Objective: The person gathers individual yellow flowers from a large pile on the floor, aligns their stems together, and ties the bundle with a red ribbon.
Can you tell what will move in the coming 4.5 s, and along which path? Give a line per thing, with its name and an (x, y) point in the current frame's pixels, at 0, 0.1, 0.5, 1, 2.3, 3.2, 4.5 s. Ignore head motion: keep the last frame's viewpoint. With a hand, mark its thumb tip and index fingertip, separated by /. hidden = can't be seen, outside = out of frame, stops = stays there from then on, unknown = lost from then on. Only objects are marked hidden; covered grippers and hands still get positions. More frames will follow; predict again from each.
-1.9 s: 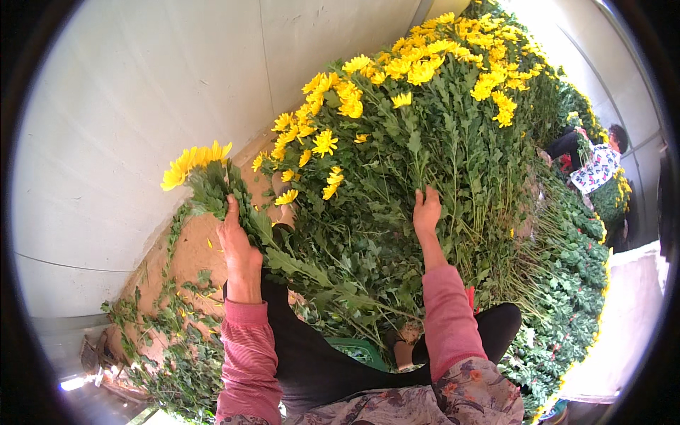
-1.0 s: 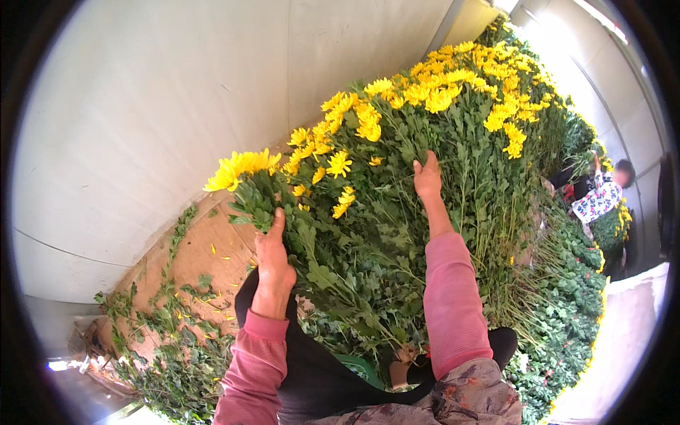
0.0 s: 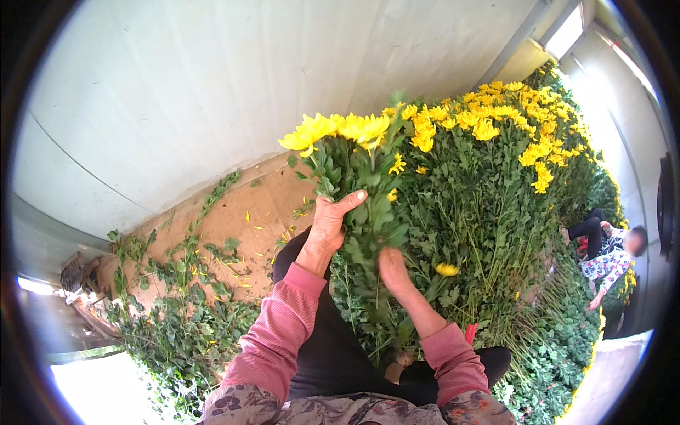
bunch of yellow chrysanthemums: (345, 170) (342, 171) (351, 178) (311, 176) (328, 173) (360, 182) (364, 188)
leafy stem without a bloom: (389, 202) (383, 199) (406, 181) hidden hidden hidden hidden
yellow chrysanthemum stem: (442, 295) (442, 295) (442, 295) (442, 295) (432, 299) (402, 188) hidden
left hand: (359, 191)/(354, 178) (368, 198)/(359, 179) (372, 199)/(361, 178) (340, 188)/(334, 173) (353, 198)/(352, 184) (379, 204)/(376, 188) (367, 197)/(374, 193)
right hand: (380, 244)/(381, 262) (380, 240)/(380, 243) (400, 185)/(396, 179) (502, 311)/(506, 310) (413, 287)/(426, 286) (386, 187)/(387, 167) (384, 261)/(403, 239)

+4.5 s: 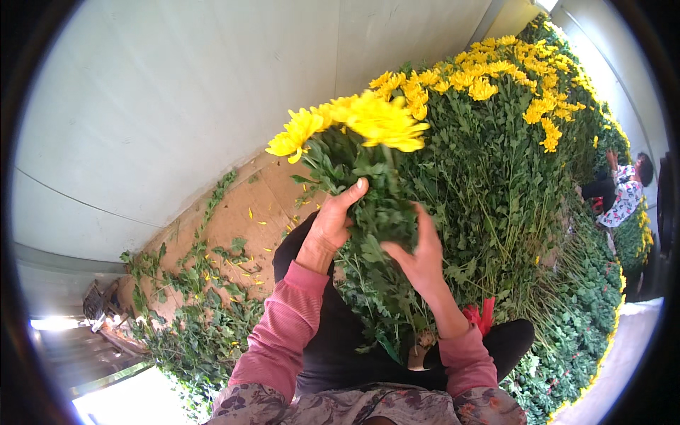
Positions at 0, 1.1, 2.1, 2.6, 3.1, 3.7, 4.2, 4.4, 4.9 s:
bunch of yellow chrysanthemums: (356, 170) (343, 173) (443, 166) (438, 180) (261, 228) (276, 204) (324, 186) (319, 184) (319, 182)
yellow chrysanthemum stem: hidden hidden hidden hidden (366, 220) (384, 221) (367, 228) (371, 225) (350, 208)
left hand: (360, 180)/(369, 173) (368, 191)/(364, 175) (454, 223)/(456, 207) (448, 277)/(450, 242) (299, 249)/(305, 240) (305, 221)/(315, 225) (363, 217)/(361, 207) (359, 210)/(357, 205) (326, 197)/(358, 201)
right hand: (387, 247)/(406, 220) (445, 194)/(439, 195) (447, 187)/(445, 146) (436, 171)/(428, 106) (359, 216)/(367, 209) (390, 222)/(381, 227) (366, 255)/(364, 245) (373, 235)/(371, 225) (363, 242)/(366, 208)

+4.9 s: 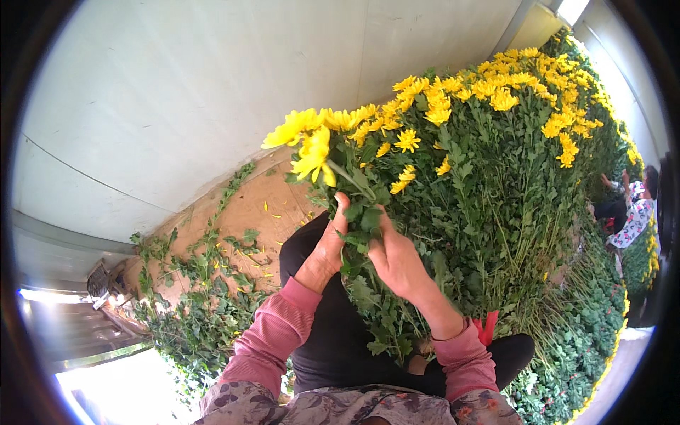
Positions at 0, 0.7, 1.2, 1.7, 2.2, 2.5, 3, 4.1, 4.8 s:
bunch of yellow chrysanthemums: (335, 181) (321, 185) (315, 183) (326, 181) (335, 198) (342, 191) (328, 192) (335, 200) (304, 200)
yellow chrysanthemum stem: (363, 207) (339, 212) (334, 208) hidden hidden hidden hidden hidden hidden
yellow chrysanthemum stem: hidden (429, 213) (409, 190) (359, 211) hidden hidden hidden hidden hidden
yellow chrysanthemum stem: (457, 210) (457, 210) (457, 210) (457, 210) (457, 210) (457, 210) (457, 210) (451, 243) (317, 180)
left hand: (341, 195)/(372, 201) (346, 197)/(355, 201) (335, 192)/(346, 198) (339, 203)/(353, 193) (358, 216)/(366, 206) (374, 226)/(372, 204) (361, 238)/(368, 221) (367, 225)/(360, 239) (339, 229)/(340, 222)
right hand: (374, 241)/(379, 208) (416, 210)/(428, 192) (418, 223)/(419, 206) (384, 265)/(381, 235) (364, 291)/(383, 247) (344, 218)/(384, 151) (317, 202)/(364, 142) (452, 234)/(440, 234) (417, 211)/(427, 196)

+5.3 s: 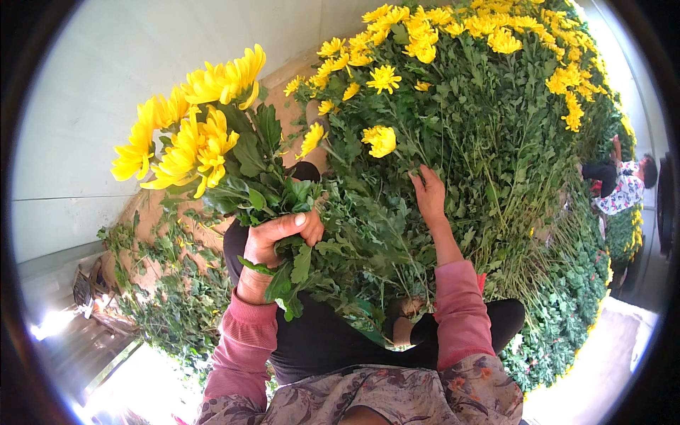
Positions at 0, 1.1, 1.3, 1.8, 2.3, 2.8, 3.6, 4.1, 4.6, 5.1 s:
bunch of yellow chrysanthemums: (250, 178) (268, 174) (274, 174) (285, 173) (293, 157) (269, 187) (314, 178) (329, 186) (238, 221) (228, 213)
yellow chrysanthemum stem: (409, 125) (407, 128) (427, 139) (579, 306) (280, 324) hidden hidden hidden hidden hidden
left hand: (301, 212)/(303, 202) (315, 206)/(318, 228) (319, 200)/(322, 220) (331, 211)/(336, 220) (326, 206)/(333, 157) (331, 246)/(343, 210) (361, 241)/(362, 184) (359, 245)/(355, 205) (285, 258)/(292, 238) (294, 260)/(286, 234)
right hand: (414, 175)/(416, 164) (399, 118)/(404, 102) (413, 127)/(413, 111) (589, 237)/(601, 226) (330, 173)/(330, 146) (301, 205)/(280, 156) (314, 178)/(320, 123) (303, 193)/(321, 127) (343, 264)/(334, 258) (402, 183)/(407, 170)

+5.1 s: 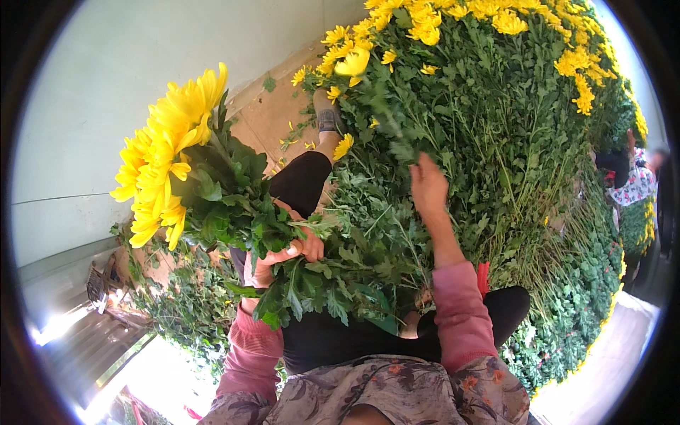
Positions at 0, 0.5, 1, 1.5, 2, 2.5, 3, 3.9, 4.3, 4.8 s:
bunch of yellow chrysanthemums: (232, 200) (234, 195) (249, 187) (313, 118) (330, 127) (321, 141) (305, 165) (269, 166) (274, 172) (300, 176)
yellow chrysanthemum stem: (404, 143) (400, 179) (394, 174) (372, 134) (359, 179) (354, 192) hidden hidden hidden hidden
yellow chrysanthemum stem: (512, 89) (512, 89) (512, 89) (512, 89) (512, 89) (512, 89) (512, 89) (512, 93) (499, 93) (360, 156)
left hand: (298, 245)/(291, 219) (304, 244)/(295, 218) (314, 228)/(317, 196) (337, 153)/(342, 143) (329, 161)/(340, 149) (333, 184)/(331, 151) (346, 207)/(336, 183) (318, 201)/(313, 181) (328, 204)/(326, 191) (346, 218)/(347, 187)
right hand: (413, 169)/(417, 156) (409, 197)/(415, 190) (406, 196)/(415, 185) (398, 208)/(390, 205) (373, 213)/(366, 206) (368, 224)/(367, 208) (355, 239)/(358, 227) (496, 94)/(505, 89) (494, 82)/(499, 77) (371, 164)/(370, 114)

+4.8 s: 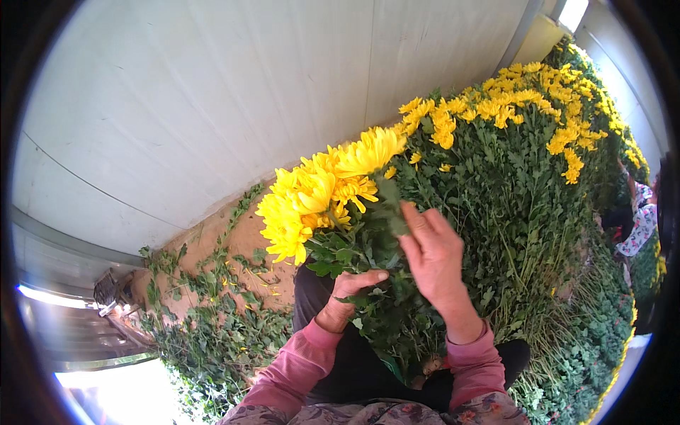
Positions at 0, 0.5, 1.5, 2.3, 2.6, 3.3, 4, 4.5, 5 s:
bunch of yellow chrysanthemums: (348, 242) (353, 241) (399, 354) (423, 354) (420, 365) (399, 344) (398, 341) (353, 366) (433, 337)
yellow chrysanthemum stem: (398, 225) (368, 254) hidden hidden hidden hidden hidden hidden hidden
left hand: (378, 275)/(380, 254) (391, 290)/(394, 253) (365, 370)/(392, 331) (366, 376)/(398, 324) (373, 383)/(404, 327) (353, 378)/(403, 353) (376, 357)/(405, 330) (317, 367)/(339, 350) (386, 367)/(424, 334)
right hand: (400, 235)/(403, 203) (375, 259)/(377, 236) (345, 407)/(373, 386) (422, 383)/(452, 371) (461, 362)/(480, 353) (497, 352)/(510, 321) (506, 336)/(506, 311) (378, 378)/(397, 350) (420, 348)/(425, 328)

